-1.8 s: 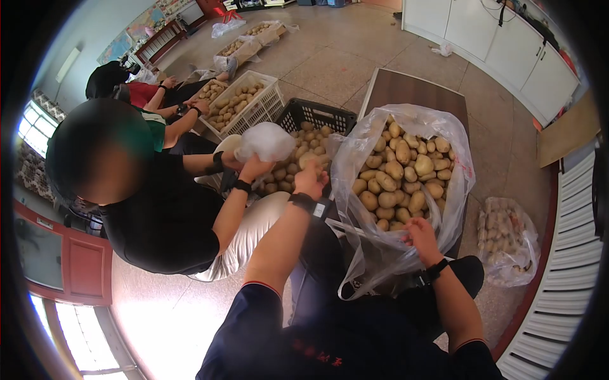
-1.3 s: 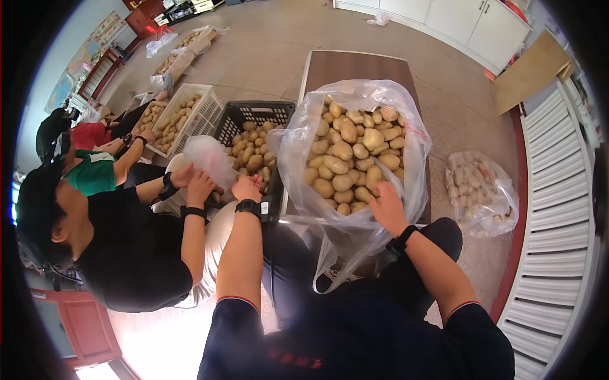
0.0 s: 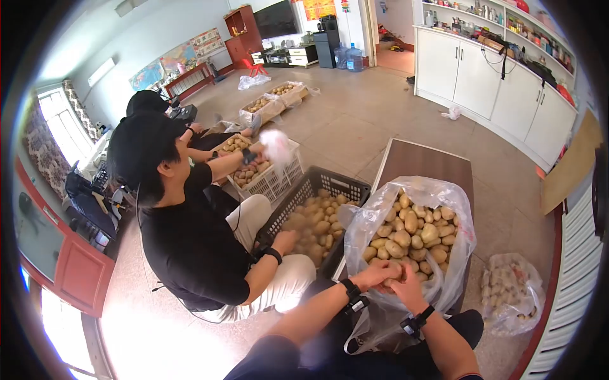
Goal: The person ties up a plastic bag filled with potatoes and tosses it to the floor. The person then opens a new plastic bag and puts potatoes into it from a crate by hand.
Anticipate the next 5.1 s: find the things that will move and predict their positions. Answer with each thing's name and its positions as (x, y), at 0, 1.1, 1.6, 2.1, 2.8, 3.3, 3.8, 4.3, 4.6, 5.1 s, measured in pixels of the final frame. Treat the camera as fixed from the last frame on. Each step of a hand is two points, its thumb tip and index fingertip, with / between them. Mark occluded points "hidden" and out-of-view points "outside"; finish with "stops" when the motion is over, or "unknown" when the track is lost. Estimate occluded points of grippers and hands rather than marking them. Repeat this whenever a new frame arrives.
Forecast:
yellow-brown potato: (395, 270) (347, 243) (325, 237) hidden hidden hidden hidden hidden hidden hidden
yellow-brown potato: hidden hidden hidden hidden (396, 268) (367, 243) (331, 238) hidden hidden hidden
yellow-brown potato: hidden hidden hidden hidden hidden hidden hidden (400, 295) (401, 292) (406, 280)
left hand: (400, 269)/(398, 270) (351, 241)/(340, 233) (322, 228)/(327, 231) (342, 231)/(343, 232) (398, 264)/(396, 261) (363, 236)/(367, 238) (343, 242)/(337, 238) (333, 236)/(334, 235) (345, 239)/(346, 237) (361, 244)/(364, 243)
right hand: (390, 281)/(397, 264) (418, 285)/(421, 274) (412, 289)/(416, 280) (393, 291)/(385, 284) (405, 263)/(400, 265) (404, 290)/(407, 285) (399, 302)/(407, 291) (400, 303)/(405, 290) (401, 300)/(405, 287) (397, 296)/(401, 285)

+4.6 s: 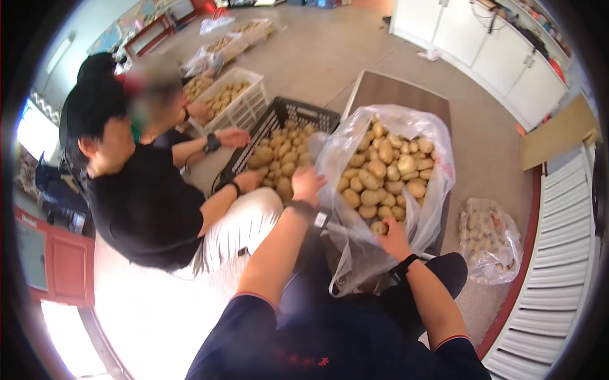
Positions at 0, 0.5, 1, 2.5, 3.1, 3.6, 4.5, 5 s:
yellow-brown potato: (379, 228) (383, 215) (391, 219) (287, 171) hidden hidden hidden hidden
yellow-brown potato: hidden hidden hidden hidden hidden hidden (394, 217) (371, 205)
left hand: (315, 169)/(315, 167) (332, 173)/(335, 173) (339, 176)/(341, 177) (286, 163)/(289, 165) (322, 169)/(320, 167) (335, 175)/(330, 171) (353, 183)/(351, 181) (373, 193)/(372, 200)
right hand: (379, 236)/(383, 223) (374, 232)/(379, 220) (395, 217)/(391, 211) (400, 226)/(400, 223) (394, 230)/(398, 225) (393, 231)/(395, 230) (397, 216)/(392, 214) (378, 195)/(368, 207)

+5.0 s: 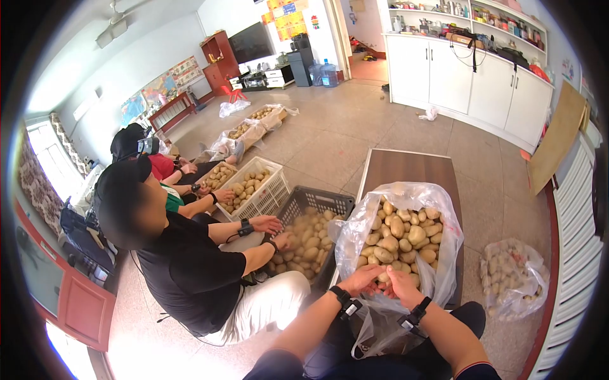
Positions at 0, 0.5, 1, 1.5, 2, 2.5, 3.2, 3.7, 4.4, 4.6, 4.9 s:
yellow-brown potato: (384, 276) (354, 254) (321, 252) (312, 253) hidden hidden hidden hidden hidden hidden hidden
yellow-brown potato: hidden hidden hidden (399, 292) (401, 280) (372, 271) (322, 250) (310, 255) hidden hidden hidden
yellow-brown potato: hidden hidden hidden hidden hidden hidden hidden hidden (407, 289) (402, 286) (386, 274)
left hand: (385, 267)/(385, 272) (353, 246)/(356, 248) (318, 245)/(319, 245) (324, 255)/(315, 258) (333, 247)/(335, 248) (371, 260)/(376, 267) (319, 248)/(320, 246) (323, 255)/(320, 257) (321, 258)/(312, 262) (321, 247)/(323, 248) (361, 254)/(363, 257)
right hand: (389, 268)/(383, 278) (397, 289)/(401, 281) (402, 293)/(402, 280) (401, 299)/(399, 288) (400, 282)/(399, 280) (376, 265)/(373, 272) (408, 289)/(408, 276) (406, 288)/(412, 278) (406, 282)/(405, 287) (400, 284)/(398, 286) (383, 281)/(382, 280)

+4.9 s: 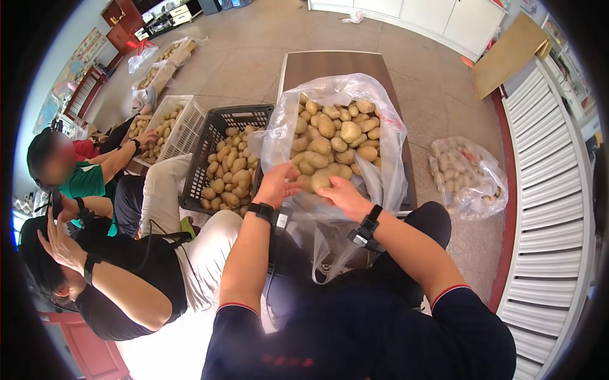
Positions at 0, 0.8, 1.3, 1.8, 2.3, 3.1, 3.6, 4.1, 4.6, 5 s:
yellow-brown potato: (322, 180) (295, 178) (275, 171) (252, 175) (245, 175) hidden hidden hidden hidden hidden
yellow-brown potato: hidden hidden hidden hidden hidden hidden (353, 186) (317, 186) (299, 170) (259, 165)
left hand: (287, 163)/(292, 167) (292, 163)/(297, 167) (267, 161)/(273, 162) (246, 165)/(250, 168) (240, 169)/(242, 169) (259, 174)/(260, 175) (273, 166)/(275, 164) (311, 172)/(317, 174) (296, 162)/(300, 165) (252, 161)/(256, 160)
right hand: (320, 189)/(319, 188) (359, 193)/(363, 184) (367, 183)/(375, 174) (366, 190)/(373, 182) (367, 194)/(367, 181) (357, 203)/(359, 186) (354, 194)/(360, 178) (325, 175)/(324, 191) (331, 173)/(328, 186) (336, 186)/(336, 171)

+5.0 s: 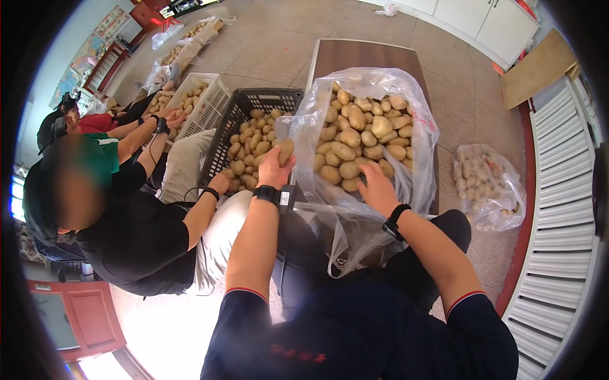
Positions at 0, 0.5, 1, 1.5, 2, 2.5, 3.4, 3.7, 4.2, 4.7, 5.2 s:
yellow-brown potato: (285, 151) (266, 160) hidden hidden hidden hidden hidden hidden hidden hidden hidden
yellow-brown potato: hidden hidden (366, 167) (369, 177) (350, 174) (322, 161) (267, 155) (262, 159) hidden hidden hidden
yellow-brown potato: hidden hidden hidden hidden hidden hidden hidden (355, 189) (367, 184) (365, 177) (357, 189)
left hand: (278, 146)/(282, 145) (263, 156)/(261, 152) (275, 153)/(273, 151) (321, 157)/(320, 155) (346, 172)/(346, 169) (316, 156)/(320, 156) (273, 159)/(269, 157) (276, 162)/(264, 162) (272, 151)/(273, 152) (288, 146)/(291, 147) (275, 166)/(278, 166)
right hand: (363, 182)/(364, 167) (354, 182)/(349, 170) (360, 184)/(354, 173) (367, 183)/(370, 170) (362, 167)/(351, 173) (354, 183)/(352, 188) (358, 196)/(351, 182) (360, 200)/(355, 185) (364, 191)/(367, 176) (365, 174)/(360, 174) (359, 178)/(353, 187)

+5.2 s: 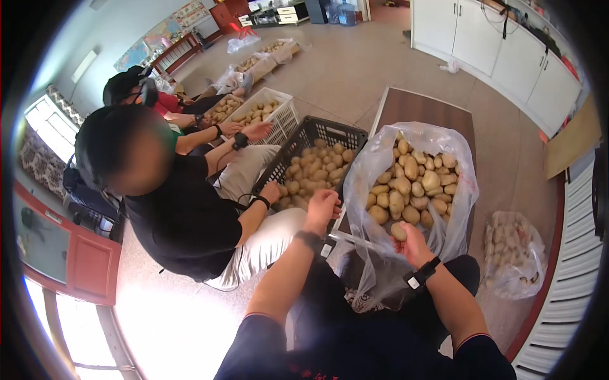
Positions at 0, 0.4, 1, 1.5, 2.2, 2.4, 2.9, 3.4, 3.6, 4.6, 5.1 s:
yellow-brown potato: (400, 231) (394, 234) (378, 193) (334, 185) (316, 186) hidden hidden hidden hidden hidden hidden
yellow-brown potato: hidden hidden (400, 202) (398, 198) (400, 209) (402, 209) (375, 205) (358, 190) (341, 183) hidden hidden
yellow-brown potato: hidden hidden hidden hidden hidden hidden hidden (413, 212) (411, 211) (405, 232) (407, 224)
left hand: (335, 193)/(337, 194) (385, 211)/(387, 215) (377, 186)/(382, 190) (331, 177)/(334, 179) (325, 193)/(321, 188) (331, 181)/(332, 182) (377, 188)/(382, 197) (355, 179)/(360, 185) (336, 174)/(342, 178) (328, 186)/(327, 187) (368, 189)/(368, 192)
right hand: (404, 221)/(397, 229) (405, 221)/(397, 236) (406, 210)/(399, 214) (396, 214)/(399, 195) (400, 215)/(403, 198) (402, 211)/(401, 200) (379, 197)/(378, 206) (393, 218)/(397, 216) (408, 222)/(412, 210) (404, 240)/(406, 223) (405, 228)/(408, 222)

